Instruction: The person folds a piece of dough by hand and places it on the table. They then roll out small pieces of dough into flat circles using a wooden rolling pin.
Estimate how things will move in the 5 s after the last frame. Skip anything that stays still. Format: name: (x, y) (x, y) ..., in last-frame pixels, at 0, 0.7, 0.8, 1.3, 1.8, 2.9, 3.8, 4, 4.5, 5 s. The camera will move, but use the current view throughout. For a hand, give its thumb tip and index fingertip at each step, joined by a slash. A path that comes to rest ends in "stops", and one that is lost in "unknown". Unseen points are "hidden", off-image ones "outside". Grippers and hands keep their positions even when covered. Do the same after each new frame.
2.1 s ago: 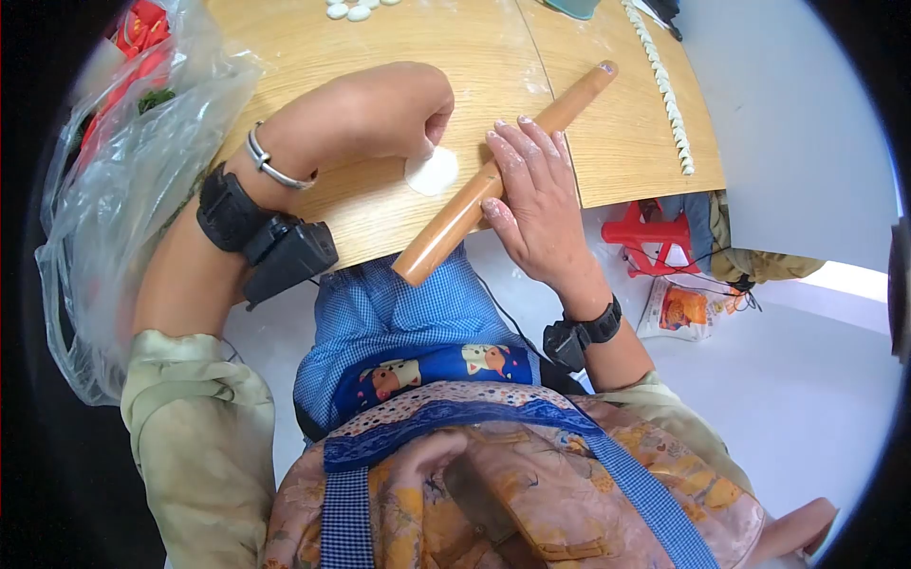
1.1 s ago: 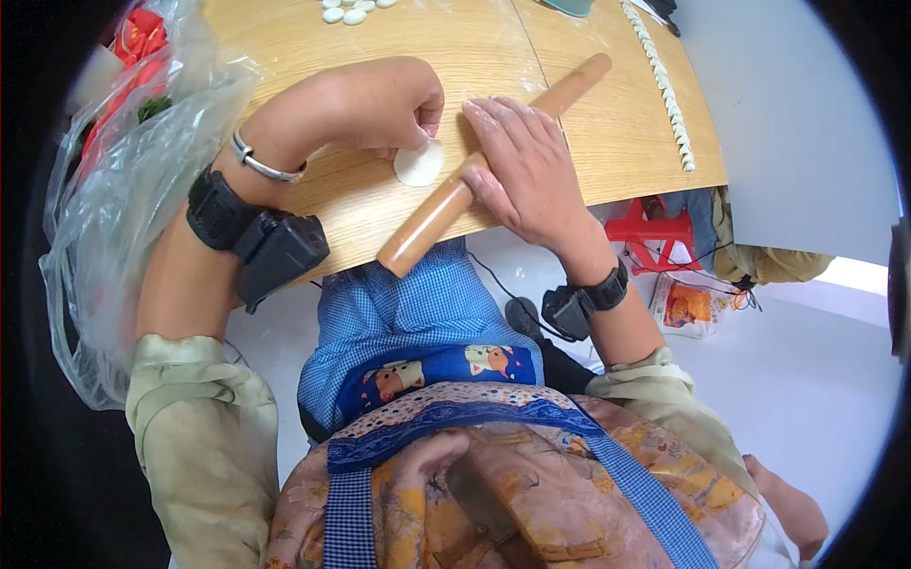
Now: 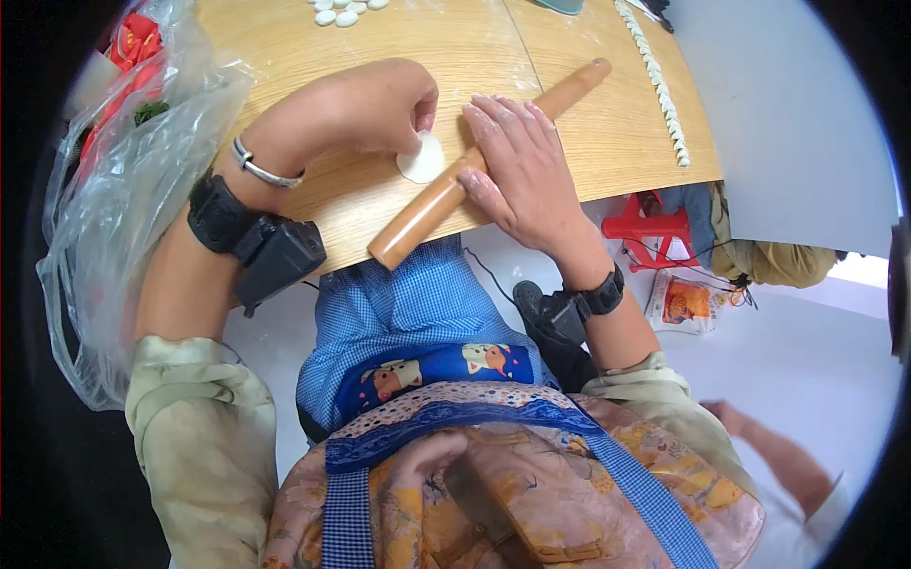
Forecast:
wooden rolling pin: (490, 161) (496, 165) (492, 159) (478, 145) (486, 154) (470, 133) (469, 133) (482, 148) (480, 144) (491, 159)
flat round dough wrapper: (421, 159) (418, 156) (423, 152) (420, 142) (412, 148) (408, 134) (401, 136) (407, 142) (410, 144) (420, 161)
right hand: (459, 173)/(475, 111) (473, 188)/(485, 127) (465, 181)/(479, 119) (441, 145)/(451, 92) (449, 173)/(469, 111) (416, 127)/(435, 74) (420, 118)/(434, 78) (446, 158)/(461, 107) (433, 150)/(457, 96) (457, 187)/(478, 122)

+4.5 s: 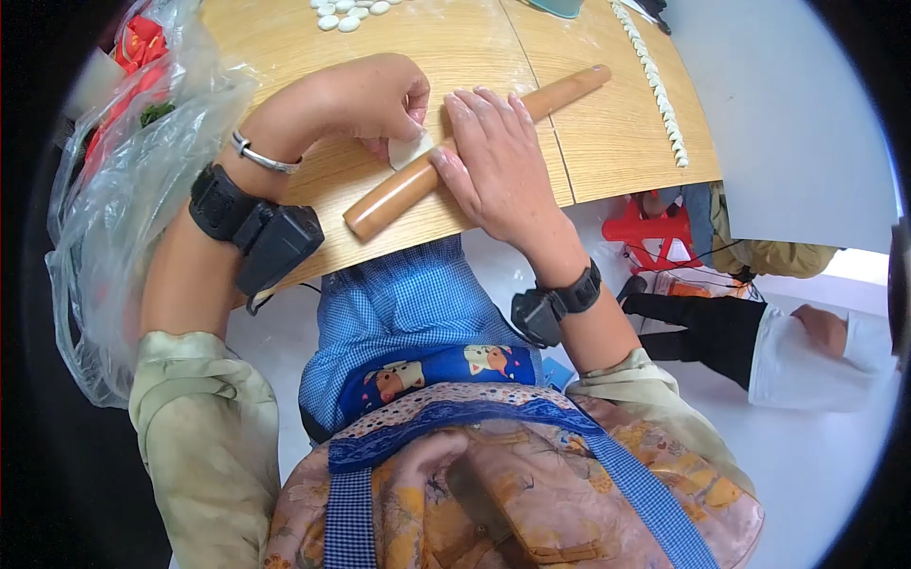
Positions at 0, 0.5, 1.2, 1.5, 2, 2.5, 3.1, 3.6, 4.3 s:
wooden rolling pin: (478, 148) (490, 163) (496, 166) (500, 168) (505, 164) (512, 163) (513, 157) (516, 147) (517, 146)
flat round dough wrapper: (410, 149) (421, 166) (426, 177) (427, 186) (426, 181) (409, 154) (394, 129) (328, 73) (263, 15)
left hand: (410, 136)/(406, 130) (410, 138)/(406, 130) (407, 155)/(423, 141) (418, 177)/(440, 162) (410, 164)/(428, 148) (402, 153)/(406, 123) (378, 130)/(385, 112) (317, 66)/(323, 58) (349, 23)/(345, 13)
right hand: (433, 155)/(455, 101) (457, 191)/(477, 127) (462, 201)/(486, 132) (462, 203)/(486, 136) (461, 199)/(486, 134) (460, 201)/(486, 137) (459, 200)/(484, 137) (459, 205)/(481, 138) (455, 208)/(478, 140)

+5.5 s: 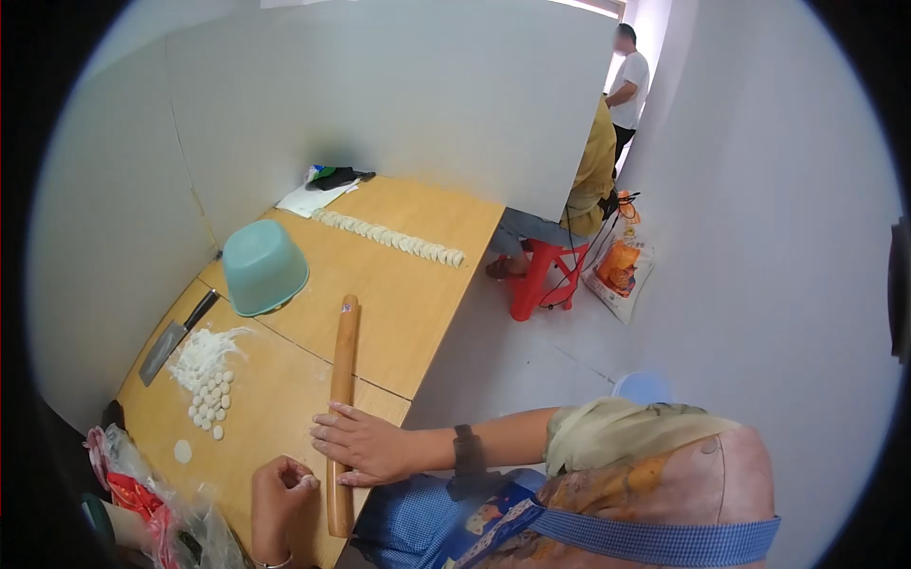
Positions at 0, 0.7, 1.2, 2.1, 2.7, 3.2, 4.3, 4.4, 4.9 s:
wooden rolling pin: (342, 413) (326, 451) (321, 448) (329, 445) (313, 431) (331, 429) (325, 448) stops
left hand: (309, 481)/(304, 478) (302, 477)/(298, 475) (299, 477)/(295, 473) (301, 477)/(297, 477) (291, 473)/(292, 472) (304, 492)/(300, 486) (298, 479)/(295, 477) stops
right hand: (339, 479)/(316, 440) (311, 465)/(309, 455) (296, 459)/(293, 447) (318, 470)/(296, 442) (292, 462)/(274, 435) (332, 470)/(302, 440) (326, 468)/(298, 444) (334, 469)/(303, 443) (323, 470)/(296, 444)

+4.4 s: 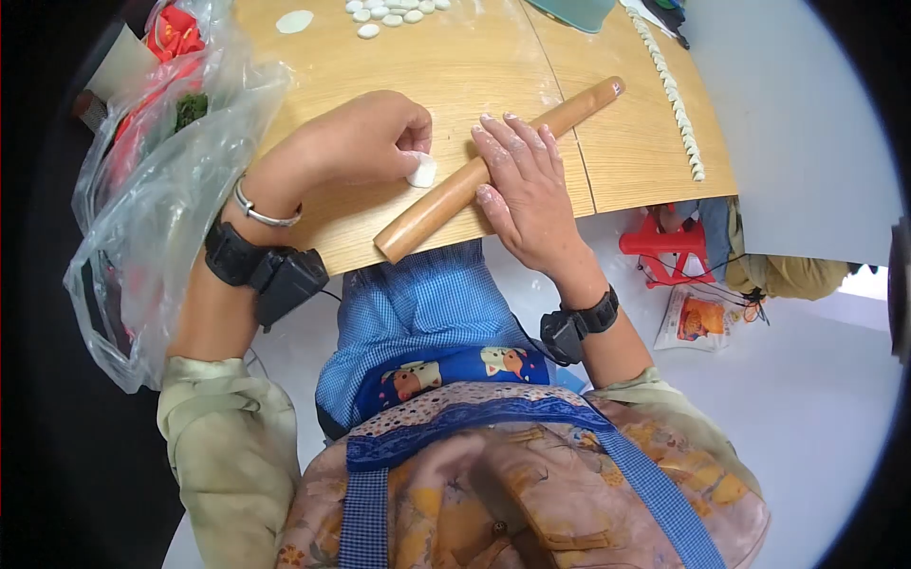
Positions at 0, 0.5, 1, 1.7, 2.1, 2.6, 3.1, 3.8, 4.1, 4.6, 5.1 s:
wooden rolling pin: (500, 166) (494, 162) (489, 155) (483, 149) (498, 168) (488, 157) (490, 159) (474, 137) (491, 156) (491, 155) (476, 135)
small white dough piece: (421, 171) (422, 171) (420, 168) (420, 159) (426, 165) (423, 163) (423, 164) (423, 143) (419, 163) (423, 160) (424, 141)
left hand: (414, 160)/(411, 152) (422, 153)/(414, 153) (423, 151)/(417, 149) (420, 156)/(413, 155) (421, 162)/(415, 151) (425, 145)/(410, 149) (425, 151)/(412, 146) (423, 136)/(410, 146) (427, 141)/(410, 146) (427, 150)/(421, 146) (419, 147)/(407, 148)
right hand: (478, 188)/(478, 131) (468, 177)/(470, 123) (460, 160)/(467, 108) (447, 151)/(461, 105) (473, 197)/(487, 135) (454, 172)/(471, 121) (463, 177)/(476, 122) (437, 138)/(448, 93) (471, 178)/(480, 120) (469, 182)/(480, 122) (436, 139)/(452, 99)

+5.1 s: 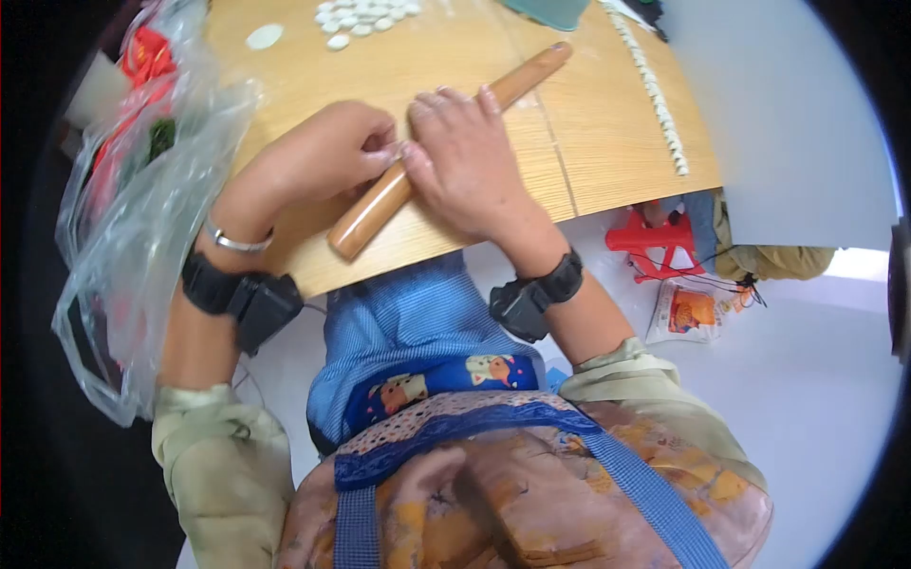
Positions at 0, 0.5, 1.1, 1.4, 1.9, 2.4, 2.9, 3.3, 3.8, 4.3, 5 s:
wooden rolling pin: (447, 144) (473, 162) (443, 146) (458, 160) (457, 157) (450, 151) (458, 159) (440, 142) (463, 162) (441, 144) (464, 162)
small white dough piece: (394, 154) (393, 168) (391, 152) (390, 175) (385, 172) (388, 168) (384, 175) (389, 156) (383, 177) (376, 166) (384, 167)
left hand: (390, 160)/(379, 162) (398, 164)/(388, 160) (396, 133)/(376, 160) (383, 162)/(376, 156) (389, 144)/(381, 156) (383, 159)/(377, 160) (381, 166)/(377, 158) (380, 153)/(372, 147) (382, 166)/(380, 158) (378, 135)/(370, 136) (383, 160)/(382, 151)
right hand: (406, 151)/(421, 109) (441, 202)/(458, 134) (400, 152)/(416, 104) (435, 185)/(444, 126) (429, 179)/(439, 124) (416, 166)/(428, 114) (432, 186)/(442, 127) (403, 152)/(411, 105) (441, 193)/(447, 132) (397, 150)/(405, 111) (442, 190)/(444, 137)

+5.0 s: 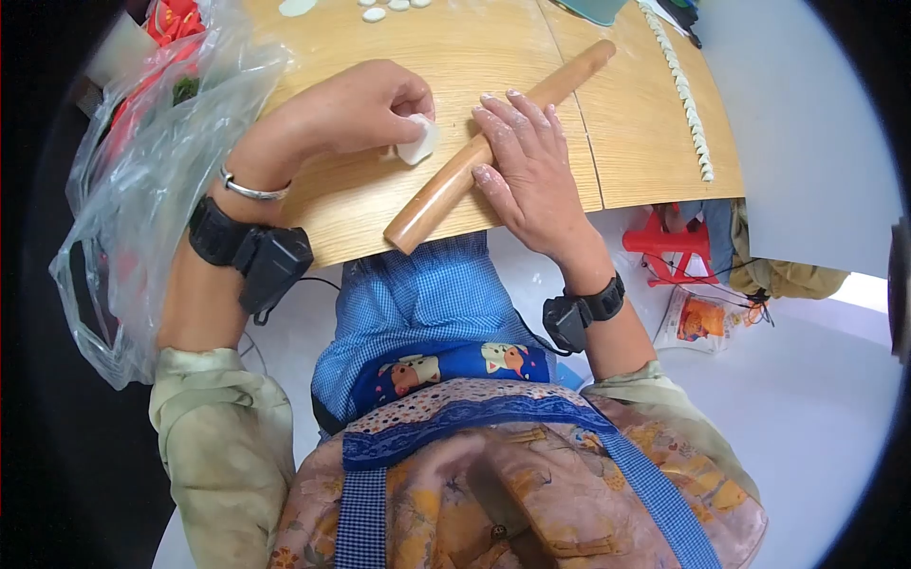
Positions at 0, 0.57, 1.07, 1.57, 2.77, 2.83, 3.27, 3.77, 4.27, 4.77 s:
wooden rolling pin: (500, 142) (471, 116) (500, 141) (500, 139) (487, 128) (483, 124) (498, 137) (490, 131) (496, 136) (485, 127)
right hand: (475, 168)/(481, 115) (422, 106)/(430, 65) (481, 167)/(486, 109) (476, 164)/(483, 106) (442, 130)/(458, 89) (435, 119)/(450, 84) (468, 158)/(477, 101) (448, 139)/(467, 92) (465, 158)/(472, 107) (436, 127)/(452, 84)

